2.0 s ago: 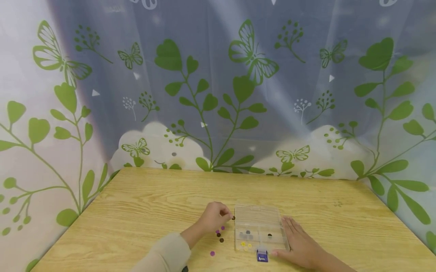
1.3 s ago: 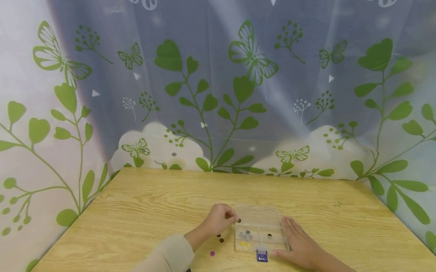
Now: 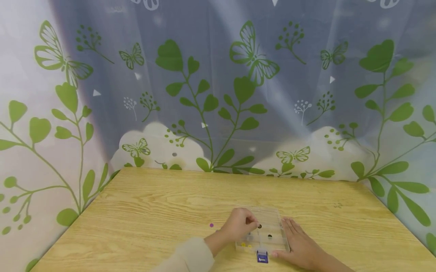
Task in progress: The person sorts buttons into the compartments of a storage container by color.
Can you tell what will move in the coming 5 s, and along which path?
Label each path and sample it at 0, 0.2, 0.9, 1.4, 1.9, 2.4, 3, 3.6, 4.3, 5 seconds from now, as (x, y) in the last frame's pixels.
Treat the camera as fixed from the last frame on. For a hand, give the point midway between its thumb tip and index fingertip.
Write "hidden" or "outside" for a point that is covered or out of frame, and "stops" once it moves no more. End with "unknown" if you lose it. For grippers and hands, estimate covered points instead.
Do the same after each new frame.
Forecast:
dark brown button: (260, 226) (263, 227) hidden hidden hidden (266, 238) stops
left hand: (256, 221) (260, 222) (264, 229) (266, 230) (264, 229) (258, 230) (247, 226) (235, 220) (228, 216) (221, 216)

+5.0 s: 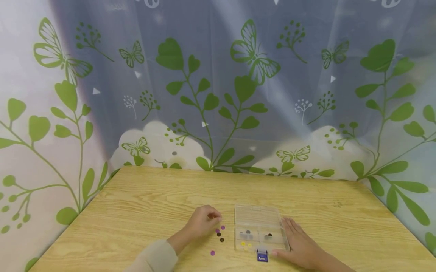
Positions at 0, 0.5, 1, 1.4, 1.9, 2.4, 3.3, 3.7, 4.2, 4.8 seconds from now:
left hand: (221, 215) (221, 220) (221, 223) (221, 227) stops

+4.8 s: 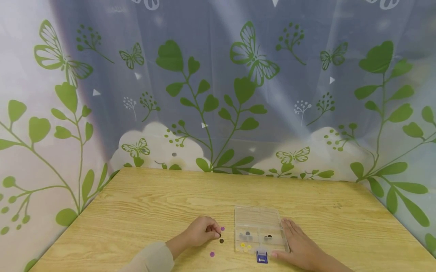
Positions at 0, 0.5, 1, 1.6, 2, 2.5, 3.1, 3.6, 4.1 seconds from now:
dark brown button: (219, 235) (219, 234) (221, 232) (227, 229) (232, 227) (237, 223) (246, 223) (254, 223) (264, 227)
left hand: (220, 230) (220, 227) (220, 227) (225, 224) (229, 223) (235, 219) (243, 219) (251, 219) (260, 222)

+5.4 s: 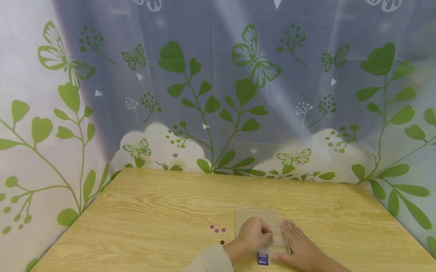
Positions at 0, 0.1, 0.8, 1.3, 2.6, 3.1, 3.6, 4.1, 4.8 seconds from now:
left hand: (270, 230) (270, 230) (263, 224) (253, 221) (233, 224) (227, 230) (224, 236) stops

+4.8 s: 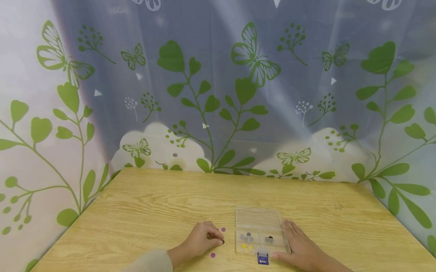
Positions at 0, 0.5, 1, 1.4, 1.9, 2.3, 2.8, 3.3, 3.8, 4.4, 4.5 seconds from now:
dark brown button: (223, 242) (222, 241) (223, 240) (223, 238) (225, 236) (231, 234) (240, 230) (249, 229) (259, 230) (269, 231) (270, 232)
left hand: (223, 237) (223, 237) (222, 237) (222, 234) (224, 233) (228, 229) (237, 227) (246, 226) (255, 226) (264, 228) (265, 228)

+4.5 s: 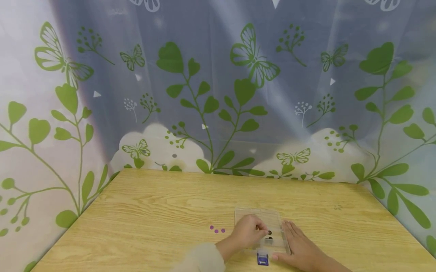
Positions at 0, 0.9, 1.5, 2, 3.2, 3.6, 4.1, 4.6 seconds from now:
dark brown button: (270, 233) (275, 236) (278, 243) stops
left hand: (265, 229) (271, 232) (270, 230) (265, 231) (244, 224) (240, 223) (231, 220) (219, 217)

